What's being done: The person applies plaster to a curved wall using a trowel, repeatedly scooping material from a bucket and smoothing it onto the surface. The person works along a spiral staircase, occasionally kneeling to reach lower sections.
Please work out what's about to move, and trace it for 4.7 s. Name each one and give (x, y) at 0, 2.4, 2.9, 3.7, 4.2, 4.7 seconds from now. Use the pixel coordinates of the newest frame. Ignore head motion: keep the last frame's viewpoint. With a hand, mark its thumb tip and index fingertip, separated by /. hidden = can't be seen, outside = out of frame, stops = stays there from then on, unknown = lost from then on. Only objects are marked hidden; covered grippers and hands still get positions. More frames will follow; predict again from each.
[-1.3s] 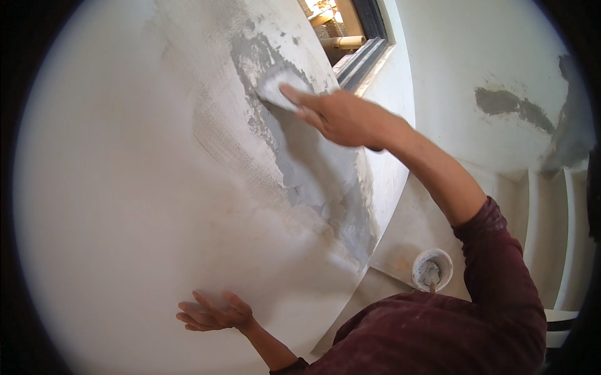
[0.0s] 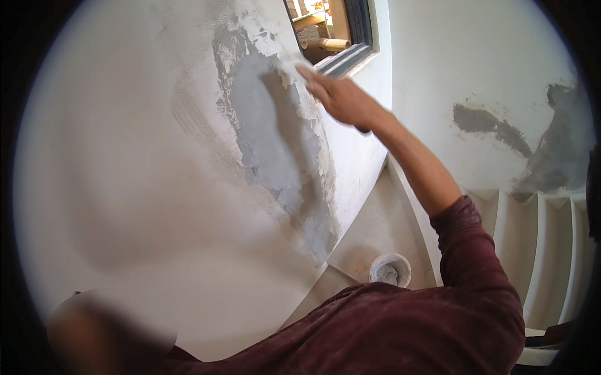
putty knife with grey and yellow handle: (304, 77) (314, 127) (302, 106) (314, 145) (312, 147) (310, 155)
right hand: (308, 86)/(299, 68) (322, 140)/(312, 121) (312, 118)/(304, 101) (321, 156)/(313, 139) (314, 159)/(310, 139) (315, 168)/(310, 150)

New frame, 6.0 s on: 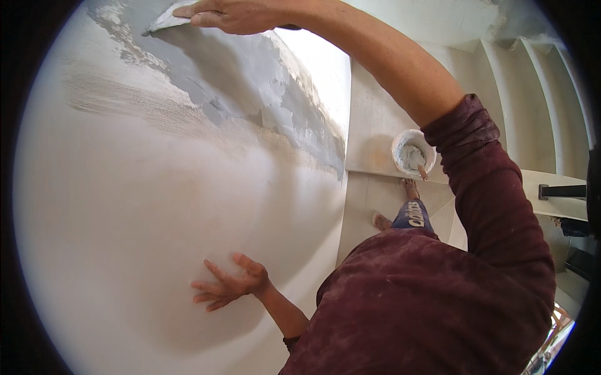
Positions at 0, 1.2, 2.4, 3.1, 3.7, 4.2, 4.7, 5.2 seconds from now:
putty knife with grey and yellow handle: (180, 15) (290, 138) (399, 172) (384, 177) (405, 162) (414, 160) (405, 161) (404, 158)
left hand: (231, 256)/(201, 261) (232, 251)/(203, 256) (405, 178)/(408, 188) (383, 183)/(385, 189) (403, 169)/(402, 172) (410, 169)/(408, 171) (404, 166)/(402, 169) (402, 163)/(401, 167)
right hand: (199, 19)/(184, 8) (300, 149)/(288, 133) (410, 172)/(394, 180) (415, 184)/(418, 176) (431, 200)/(432, 183) (423, 193)/(422, 176) (425, 203)/(422, 186) (428, 202)/(425, 186)

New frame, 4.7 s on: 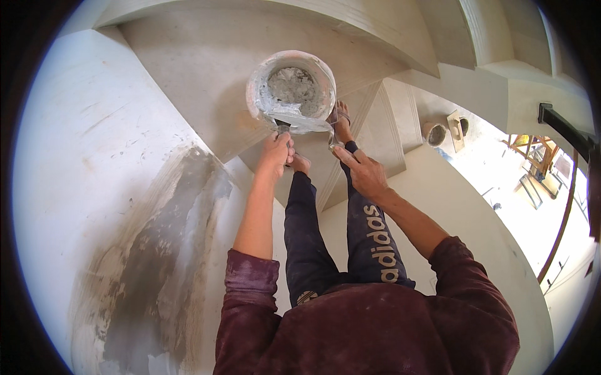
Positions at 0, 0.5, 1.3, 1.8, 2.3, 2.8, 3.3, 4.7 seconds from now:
putty knife with grey and yellow handle: (284, 123) (279, 118) (280, 124) (276, 137) (265, 199) hidden hidden hidden
metal trowel with wooden handle: (315, 126) (317, 119) (313, 130) (315, 107) (306, 102) stops
left hand: (287, 132)/(288, 139) (282, 128)/(285, 135) (276, 135)/(285, 139) (273, 152)/(290, 156) (285, 218)/(301, 202) outside outside outside
right hand: (355, 167)/(336, 149) (358, 163)/(340, 145) (348, 172)/(336, 154) (329, 128)/(322, 114) (265, 217)/(254, 202) unknown

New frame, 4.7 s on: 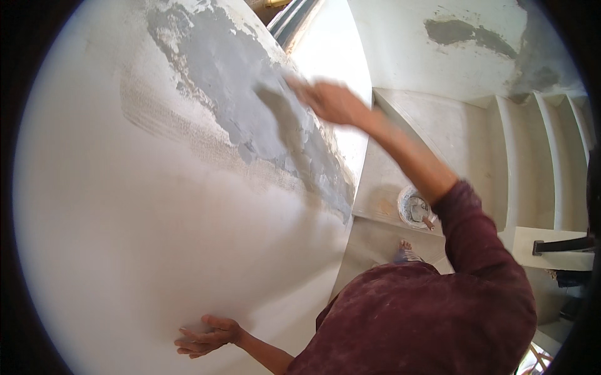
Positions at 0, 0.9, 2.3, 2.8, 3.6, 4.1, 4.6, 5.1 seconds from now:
putty knife with grey and yellow handle: (293, 85) (278, 55) (281, 117) (412, 230) (406, 221) (380, 249) (376, 248) (390, 217)
left hand: (200, 319)/(177, 329) (200, 314)/(177, 332) (208, 306)/(180, 323) (207, 266)/(170, 274) (350, 260)/(335, 250) (382, 258)/(379, 264) (375, 257)/(376, 261) (393, 231)/(392, 227)
right hand: (299, 97)/(286, 78) (291, 67)/(279, 52) (291, 128)/(280, 105) (412, 234)/(410, 234) (405, 225)/(400, 226) (420, 230)/(426, 222) (434, 225)/(434, 219) (427, 232)/(429, 227)

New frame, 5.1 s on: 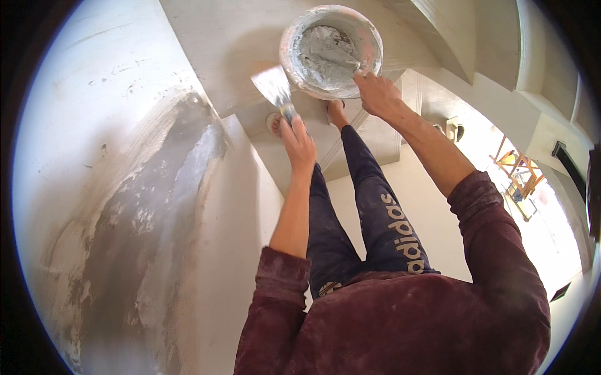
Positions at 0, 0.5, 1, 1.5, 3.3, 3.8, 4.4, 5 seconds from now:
putty knife with grey and yellow handle: (281, 99) (288, 69) (290, 73) (298, 96) (325, 122) (315, 120) (296, 138) (202, 233)
metal trowel with wooden handle: (346, 61) (351, 57) (337, 64) (370, 73) (389, 98) (385, 84) (342, 58) (351, 66)
left hand: (303, 124)/(297, 116) (308, 97)/(301, 85) (307, 98)/(295, 88) (296, 114)/(306, 115) (314, 146)/(321, 148) (308, 143)/(315, 141) (314, 163)/(321, 145) (290, 270)/(296, 250)
right hand: (366, 91)/(364, 78) (376, 79)/(373, 78) (363, 88)/(353, 79) (399, 131)/(397, 103) (405, 123)/(405, 110) (413, 115)/(411, 98) (353, 96)/(354, 76) (231, 249)/(231, 241)

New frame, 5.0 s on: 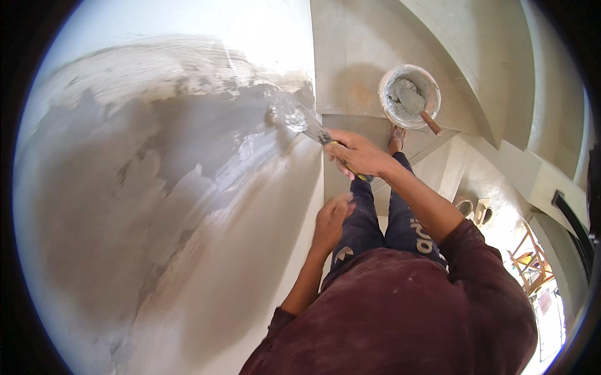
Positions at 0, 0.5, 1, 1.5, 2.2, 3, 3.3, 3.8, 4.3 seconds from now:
putty knife with grey and yellow handle: (315, 132) (262, 139) (281, 114) (238, 148) (250, 157) (251, 119) (232, 194) (239, 187) (207, 174)
left hand: (343, 202)/(349, 197) (303, 271)/(311, 259) outside outside outside outside unknown
right hand: (328, 149)/(325, 150) (263, 166)/(261, 158) (276, 120)/(282, 127) (238, 166)/(244, 135) (247, 168)/(256, 174) (251, 141)/(257, 141) (244, 195)/(255, 197) (251, 194)/(234, 159) (223, 203)/(216, 160)

